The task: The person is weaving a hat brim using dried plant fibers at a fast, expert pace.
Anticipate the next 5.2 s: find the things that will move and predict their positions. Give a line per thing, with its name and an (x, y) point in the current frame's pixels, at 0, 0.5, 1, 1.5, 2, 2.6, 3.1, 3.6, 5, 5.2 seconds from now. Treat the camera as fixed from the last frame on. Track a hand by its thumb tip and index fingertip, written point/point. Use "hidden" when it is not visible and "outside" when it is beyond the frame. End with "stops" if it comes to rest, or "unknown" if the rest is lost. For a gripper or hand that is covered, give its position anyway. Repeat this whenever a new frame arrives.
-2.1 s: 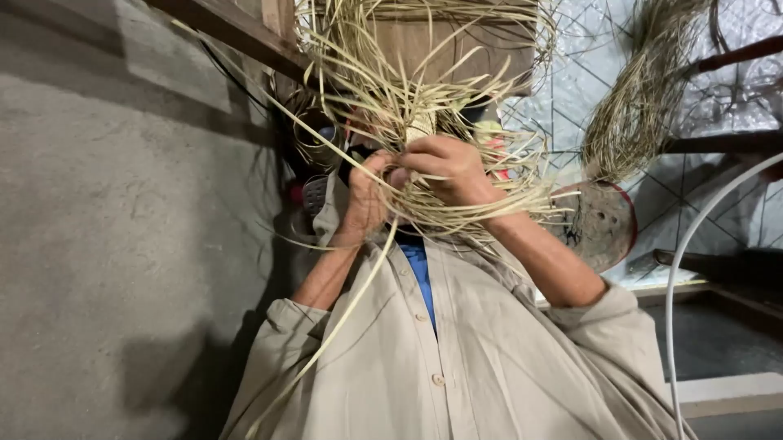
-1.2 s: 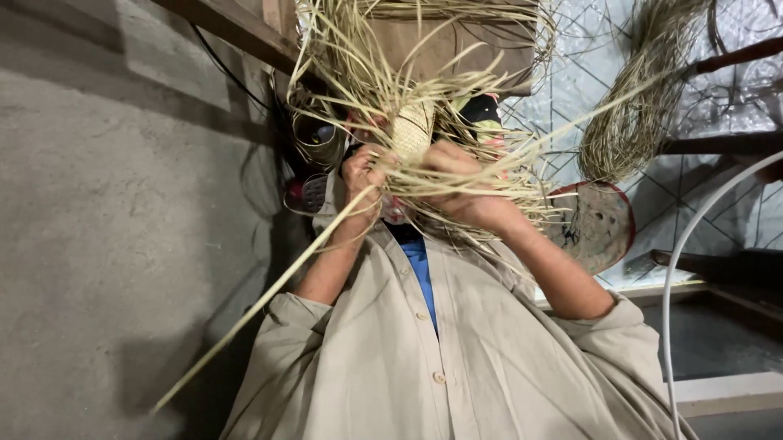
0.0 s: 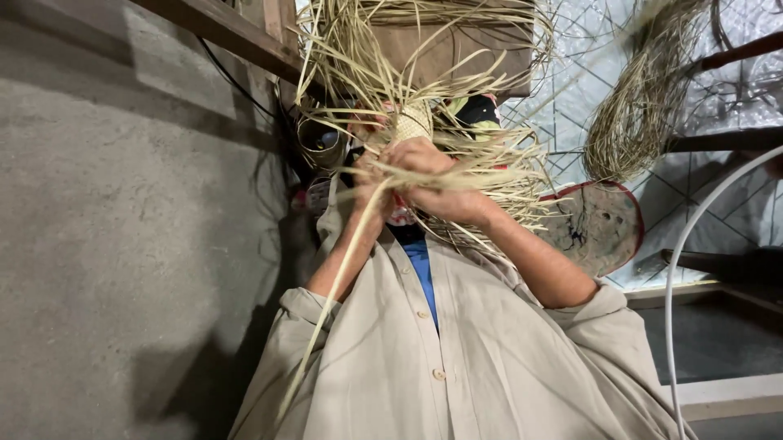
left hand: (404, 148)/(399, 149) (404, 148)/(399, 163) (390, 157)/(391, 161) (266, 133)/(293, 137) (388, 164)/(384, 167) (393, 160)/(396, 155) (392, 150)/(384, 147) (397, 155)/(394, 158) (364, 156)/(375, 174) (424, 237)/(419, 244)
right hand: (394, 187)/(396, 185) (514, 107)/(615, 69) (429, 198)/(429, 198) (410, 189)/(426, 199) (469, 165)/(466, 169) (400, 169)/(392, 155) (389, 157)/(379, 145) (389, 157)/(396, 152) (398, 183)/(405, 194) (393, 187)/(398, 193)

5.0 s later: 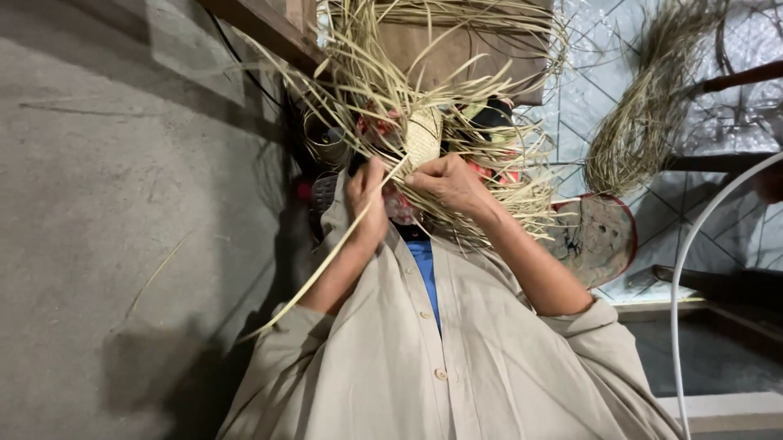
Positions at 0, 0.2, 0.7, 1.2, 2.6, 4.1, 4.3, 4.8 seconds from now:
left hand: (378, 153)/(387, 172) (435, 238)/(429, 245) (387, 173)/(384, 180) (387, 159)/(381, 163) (391, 179)/(391, 181) (386, 170)/(389, 169) (394, 170)/(395, 175) (394, 166)/(396, 165)
right hand: (409, 182)/(416, 194) (405, 186)/(409, 192) (404, 184)/(411, 193) (405, 183)/(411, 192) (390, 200)/(403, 199) (378, 176)/(373, 166) (379, 175)/(374, 167) (397, 184)/(391, 185)

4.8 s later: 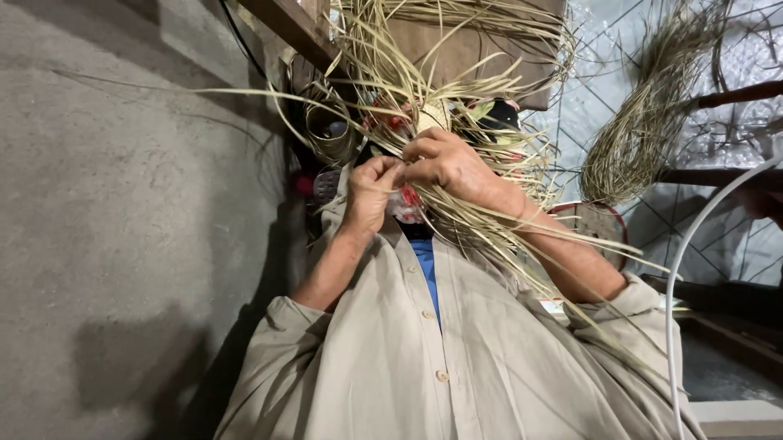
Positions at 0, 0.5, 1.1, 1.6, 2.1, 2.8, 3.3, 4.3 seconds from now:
left hand: (404, 164)/(405, 163) (403, 165)/(406, 166) (419, 172)/(419, 166) (412, 158)/(414, 155) (414, 168)/(415, 171) (422, 163)/(421, 158) (412, 164)/(415, 167) (407, 159)/(405, 151)
right hand: (407, 182)/(402, 182) (401, 171)/(405, 164) (402, 178)/(406, 168) (416, 184)/(418, 176) (403, 166)/(402, 155) (417, 168)/(413, 163) (413, 158)/(408, 154) (416, 166)/(414, 161)

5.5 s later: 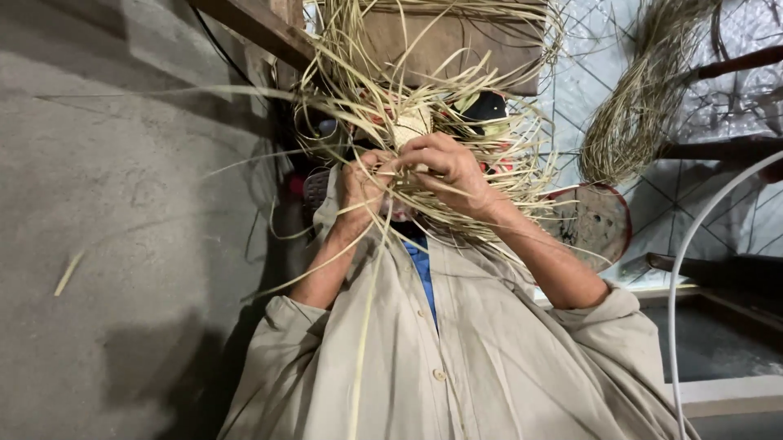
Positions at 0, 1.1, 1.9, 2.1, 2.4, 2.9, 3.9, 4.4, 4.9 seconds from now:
left hand: (399, 159)/(398, 163) (381, 153)/(376, 153) (386, 147)/(385, 160) (389, 150)/(384, 165) (392, 153)/(387, 172) (253, 120)/(262, 129) (403, 147)/(396, 132) (401, 142)/(393, 135) (405, 149)/(394, 142)
right hand: (403, 176)/(399, 169) (383, 209)/(375, 162) (511, 106)/(524, 122) (544, 102)/(647, 65) (410, 213)/(407, 201) (411, 194)/(432, 203) (407, 188)/(422, 186) (403, 144)/(392, 133) (404, 148)/(391, 145)

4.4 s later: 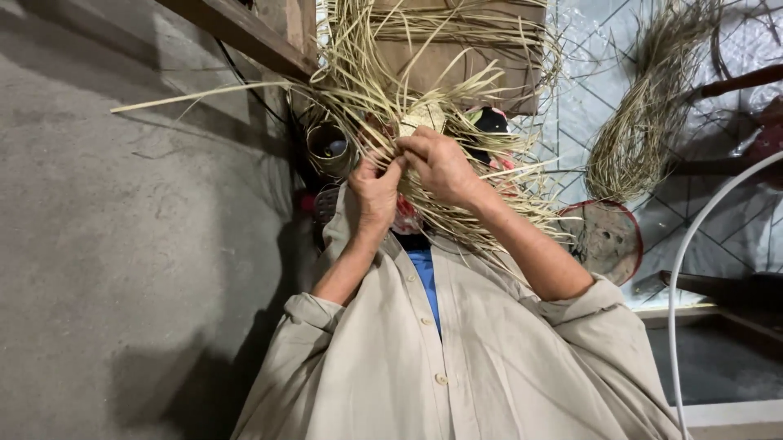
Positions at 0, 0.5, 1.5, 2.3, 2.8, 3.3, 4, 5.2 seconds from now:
left hand: (406, 156)/(399, 149) (410, 162)/(400, 155) (378, 156)/(376, 173) (386, 181)/(384, 183) (389, 186)/(388, 186) (394, 187)/(391, 188) (394, 190)/(391, 187) (400, 175)/(396, 173)
right hand: (408, 156)/(398, 147) (409, 161)/(396, 158) (403, 173)/(426, 184) (407, 184)/(414, 196) (394, 202)/(397, 196) (402, 220)/(400, 188) (372, 186)/(385, 184) (395, 173)/(395, 169)

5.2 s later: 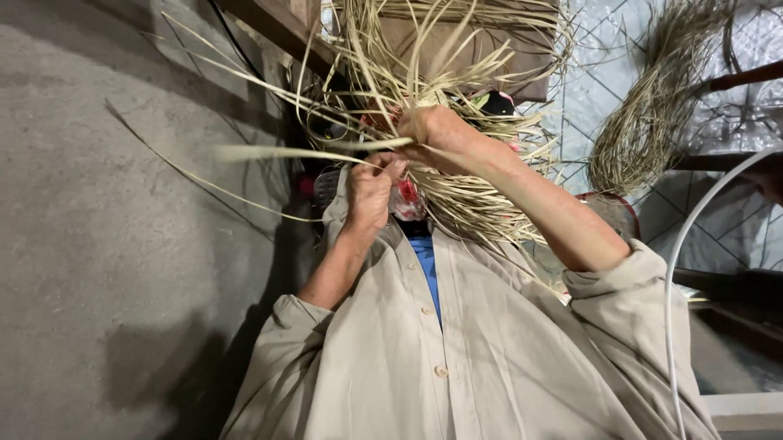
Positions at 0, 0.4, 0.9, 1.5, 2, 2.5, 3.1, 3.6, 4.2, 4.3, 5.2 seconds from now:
left hand: (405, 161)/(401, 158) (404, 158)/(400, 160) (406, 160)/(400, 166) (402, 152)/(403, 151) (414, 160)/(397, 144) (395, 151)/(397, 155) (408, 156)/(400, 159) (423, 162)/(413, 149) (403, 155)/(401, 157) (400, 154)/(401, 160) (410, 156)/(400, 165)
right hand: (400, 159)/(401, 154) (393, 155)/(406, 148) (394, 150)/(406, 137) (400, 171)/(406, 163) (392, 149)/(385, 146) (409, 167)/(404, 162) (397, 155)/(400, 148) (406, 148)/(397, 145) (410, 168)/(413, 164) stops

